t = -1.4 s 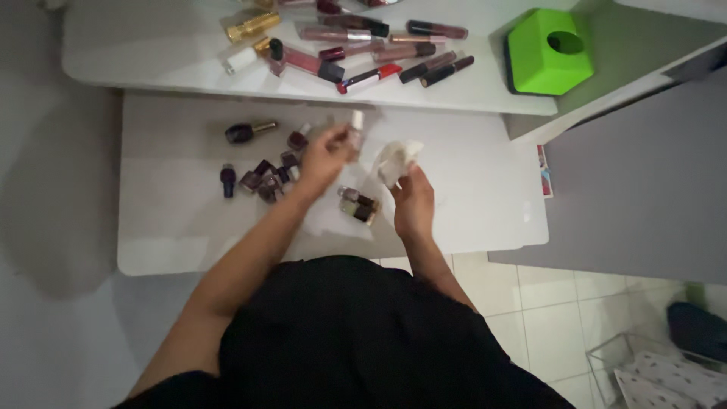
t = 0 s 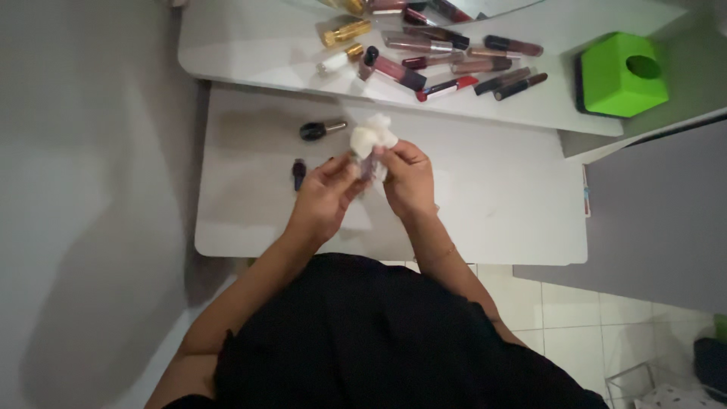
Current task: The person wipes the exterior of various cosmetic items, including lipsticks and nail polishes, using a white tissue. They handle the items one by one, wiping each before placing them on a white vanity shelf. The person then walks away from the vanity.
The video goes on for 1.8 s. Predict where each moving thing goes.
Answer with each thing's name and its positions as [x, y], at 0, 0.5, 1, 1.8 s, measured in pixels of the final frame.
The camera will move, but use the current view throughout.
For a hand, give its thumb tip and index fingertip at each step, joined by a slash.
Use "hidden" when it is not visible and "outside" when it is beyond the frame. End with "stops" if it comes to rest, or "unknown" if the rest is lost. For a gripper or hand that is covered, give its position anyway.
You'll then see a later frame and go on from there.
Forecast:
pale nail polish bottle with white cap: [367, 162] [306, 131] [296, 86] [294, 51]
white tissue: [373, 137] [331, 156] [348, 148] [376, 164]
left hand: [353, 165]/[362, 151] [316, 150]/[303, 126] [301, 98]/[283, 77] [310, 134]/[303, 118]
right hand: [378, 150]/[375, 141] [342, 168]/[335, 164] [379, 150]/[365, 136] [394, 154]/[388, 142]

